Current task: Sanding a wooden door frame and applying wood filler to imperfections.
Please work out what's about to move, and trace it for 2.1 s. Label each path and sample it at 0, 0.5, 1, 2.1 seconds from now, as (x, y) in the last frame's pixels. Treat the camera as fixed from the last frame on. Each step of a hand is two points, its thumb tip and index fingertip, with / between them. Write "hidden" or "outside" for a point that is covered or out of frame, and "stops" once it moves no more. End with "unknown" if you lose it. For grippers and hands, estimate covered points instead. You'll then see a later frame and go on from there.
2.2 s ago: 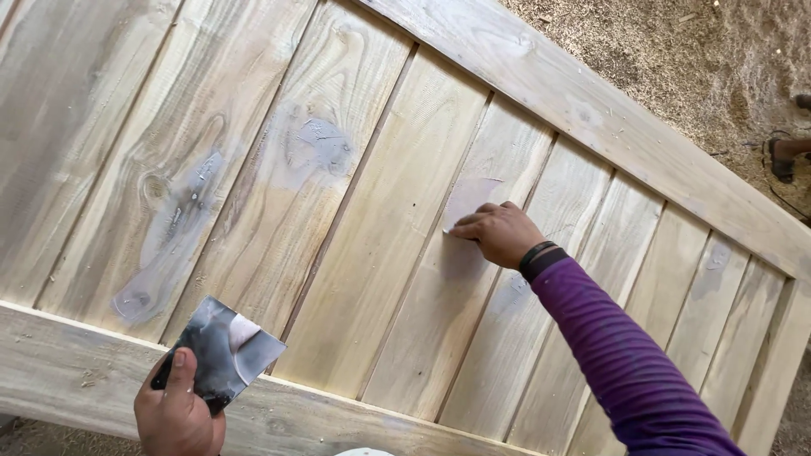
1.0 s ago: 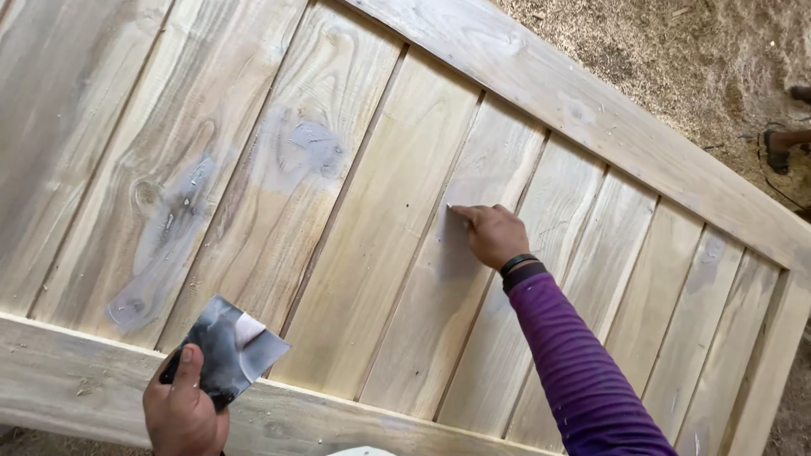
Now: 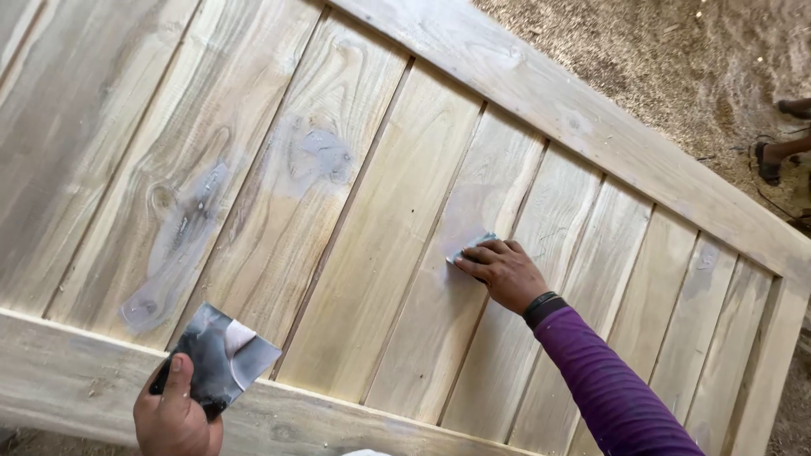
large metal scraper plate with filler: (218, 358) (214, 365) (210, 360) outside
small metal putty scraper: (471, 248) (487, 221) (464, 206) outside
left hand: (177, 357)/(196, 343) (173, 358)/(192, 345) (169, 355)/(183, 338) outside
right hand: (487, 270)/(457, 259) (498, 227)/(487, 215) (482, 208)/(463, 204) (461, 448)/(438, 443)

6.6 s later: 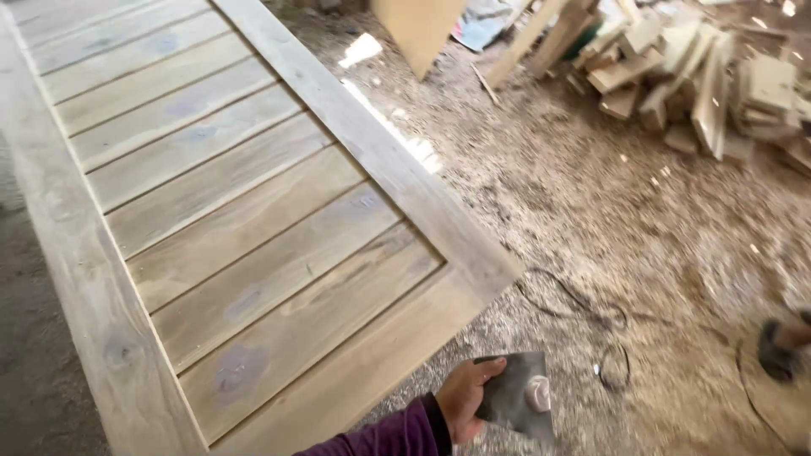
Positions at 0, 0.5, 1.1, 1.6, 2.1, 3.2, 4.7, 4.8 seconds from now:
large metal scraper plate with filler: (514, 393) (563, 278) (621, 178) outside outside hidden (580, 49) (568, 24)
small metal putty scraper: hidden hidden (702, 301) (757, 196) (805, 190) outside outside outside
left hand: (500, 360)/(521, 371) (542, 260)/(561, 260) (601, 167)/(607, 171) (801, 106)/outside outside unknown

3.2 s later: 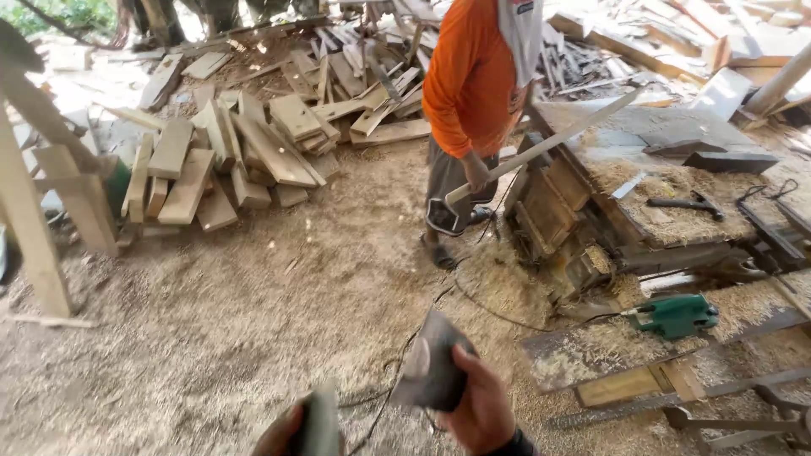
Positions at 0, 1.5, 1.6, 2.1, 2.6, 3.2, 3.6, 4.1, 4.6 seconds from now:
small metal putty scraper: (433, 365) outside outside outside outside outside outside hidden hidden
right hand: (459, 347)/(436, 324) outside outside outside outside outside outside unknown

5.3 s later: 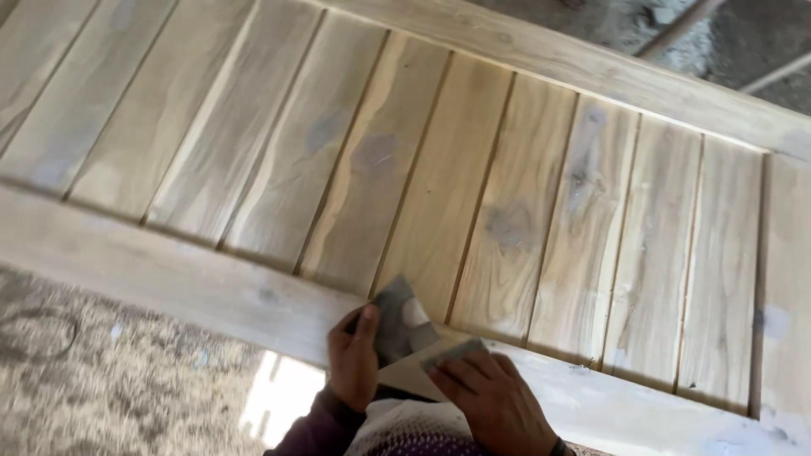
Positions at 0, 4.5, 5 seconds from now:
large metal scraper plate with filler: (398, 323) (329, 403) (290, 447)
left hand: (374, 307)/(392, 315) (297, 399)/(321, 377) (249, 448)/(281, 407)

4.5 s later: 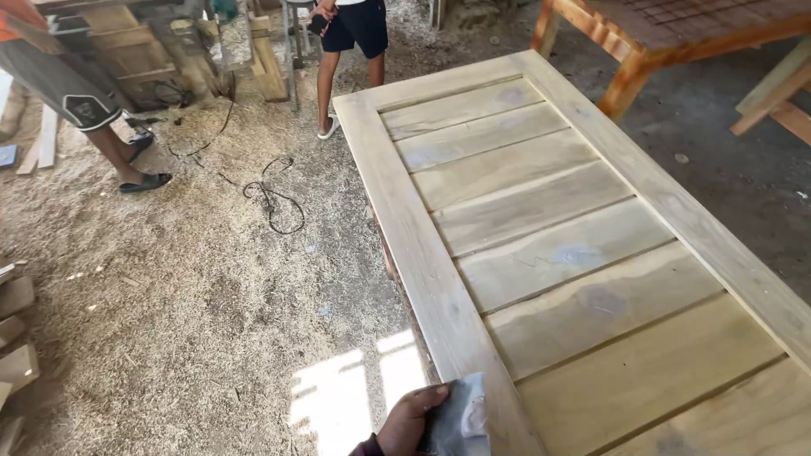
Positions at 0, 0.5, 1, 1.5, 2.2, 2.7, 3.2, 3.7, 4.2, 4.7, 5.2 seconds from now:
large metal scraper plate with filler: (456, 415) (424, 408) (349, 336) (299, 218) (304, 113) (281, 120) (290, 116) (293, 114) (290, 121) (292, 113) (293, 108)
small metal putty scraper: hidden hidden (493, 395) (377, 213) (334, 92) (398, 120) (408, 126) (407, 124) (407, 123) (407, 120) (396, 131)
left hand: (444, 389)/(465, 394) (409, 379)/(438, 380) (326, 316)/(349, 311) (277, 205)/(297, 206) (293, 102)/(306, 111) (264, 105)/(273, 112) (275, 100)/(285, 109) (278, 97)/(288, 108) (276, 103)/(286, 115) (278, 95)/(289, 105) (277, 93)/(288, 100)

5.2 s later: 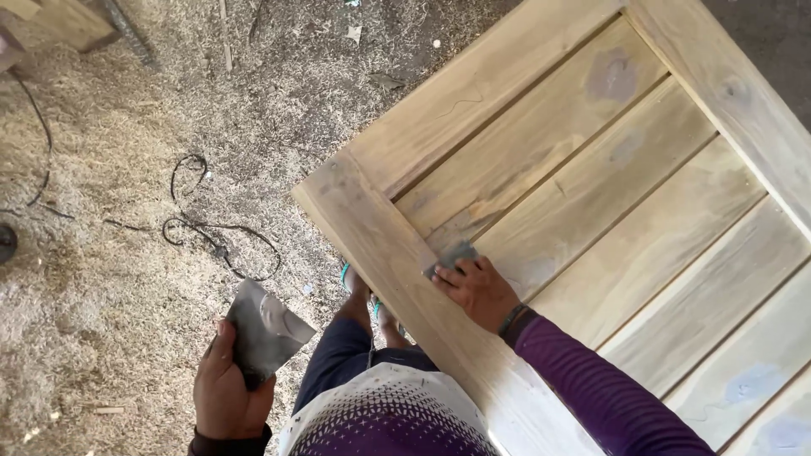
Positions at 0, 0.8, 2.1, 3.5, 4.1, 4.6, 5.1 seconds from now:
large metal scraper plate with filler: (265, 332) (268, 338) (269, 200) (299, 188) (422, 260) (446, 233) (477, 213)
small metal putty scraper: (451, 260) (456, 271) (459, 282) (446, 302) (427, 300) (465, 270) (572, 233)
left hand: (219, 328)/(241, 312) (224, 334)/(250, 313) (248, 177)/(267, 177) (276, 142)/(299, 156) (377, 298)/(405, 273) (439, 198)/(456, 222) (463, 177)/(468, 187)
right hand: (456, 291)/(435, 276) (459, 298)/(442, 292) (439, 289)/(455, 283) (438, 326)/(451, 301) (445, 292)/(430, 262) (457, 302)/(467, 281) (556, 270)/(554, 239)

